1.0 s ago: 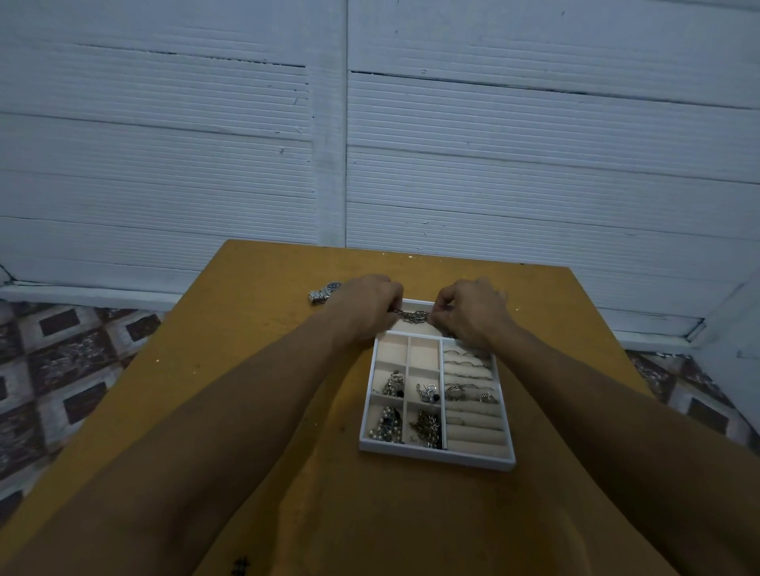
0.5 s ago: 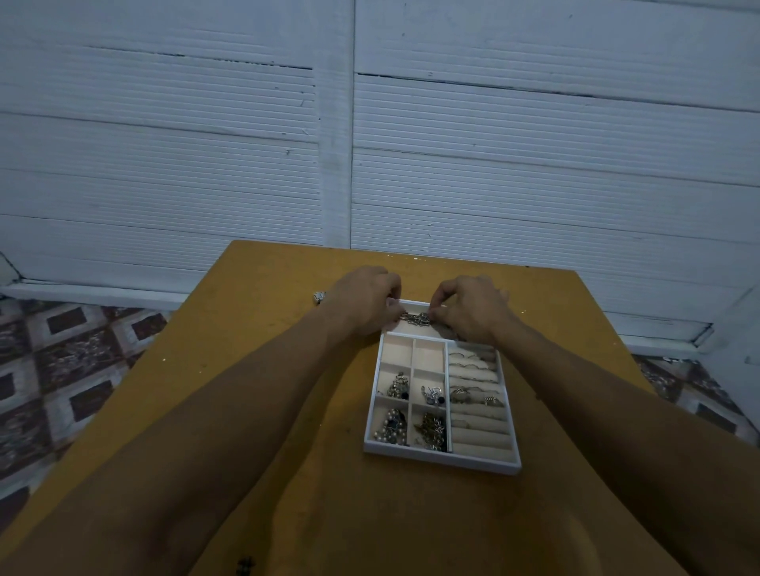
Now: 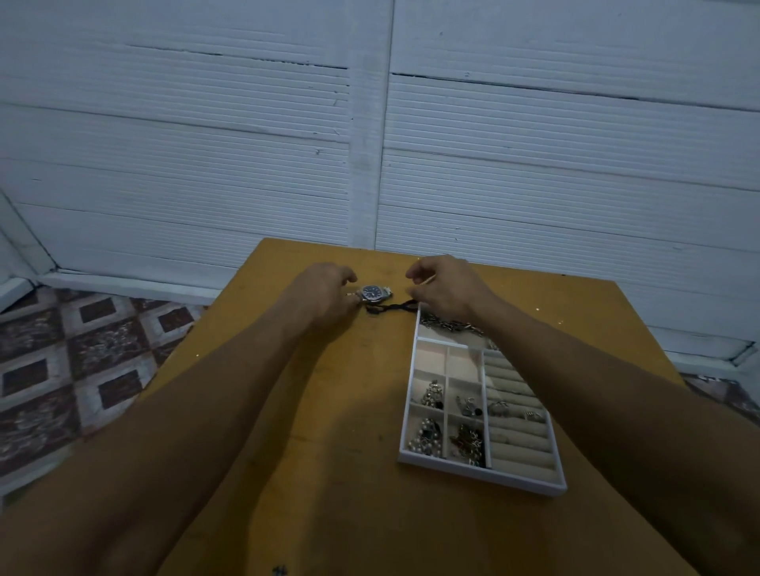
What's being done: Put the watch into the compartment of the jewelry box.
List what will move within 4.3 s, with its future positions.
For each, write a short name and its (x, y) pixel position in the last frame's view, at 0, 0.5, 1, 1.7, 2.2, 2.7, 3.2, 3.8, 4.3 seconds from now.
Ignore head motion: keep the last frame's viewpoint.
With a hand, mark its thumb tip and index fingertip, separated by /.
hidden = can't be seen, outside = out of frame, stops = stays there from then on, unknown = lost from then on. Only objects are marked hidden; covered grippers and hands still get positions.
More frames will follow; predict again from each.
silver wristwatch with dark dial: (373, 292) (364, 292) (362, 286) (372, 284) (415, 269) (469, 304) (462, 330) stops
left hand: (359, 292)/(354, 272) (356, 297)/(352, 279) (350, 295)/(349, 284) (376, 293)/(358, 296) (413, 276)/(405, 274) (459, 310)/(453, 301) (443, 324)/(440, 318) (437, 327)/(437, 320) (434, 327)/(435, 315)
right hand: (406, 289)/(402, 277) (390, 292)/(384, 277) (412, 288)/(405, 264) (445, 291)/(442, 282) (464, 291)/(460, 279) (480, 315)/(478, 313) (465, 332)/(469, 331) stops

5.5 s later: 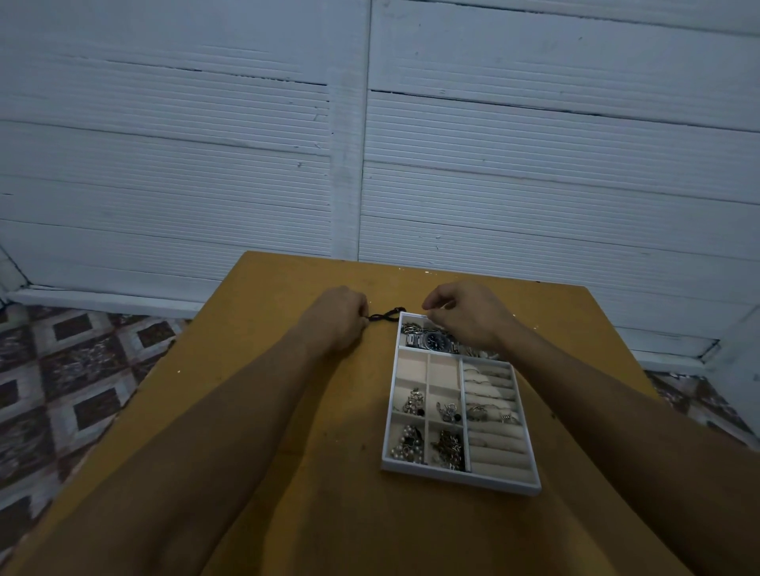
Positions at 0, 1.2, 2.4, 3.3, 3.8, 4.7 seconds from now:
black cord bangle: (385, 316) (435, 315) (428, 357) (408, 368) stops
left hand: (367, 317)/(365, 310) (412, 298)/(414, 302) (406, 340)/(415, 332) (396, 355)/(406, 355) (395, 358)/(399, 347) (391, 378)/(390, 356)
right hand: (424, 308)/(421, 308) (438, 339)/(444, 341) (445, 352)/(436, 358) (427, 374)/(423, 397) (487, 360)/(471, 351) (522, 399)/(499, 384)

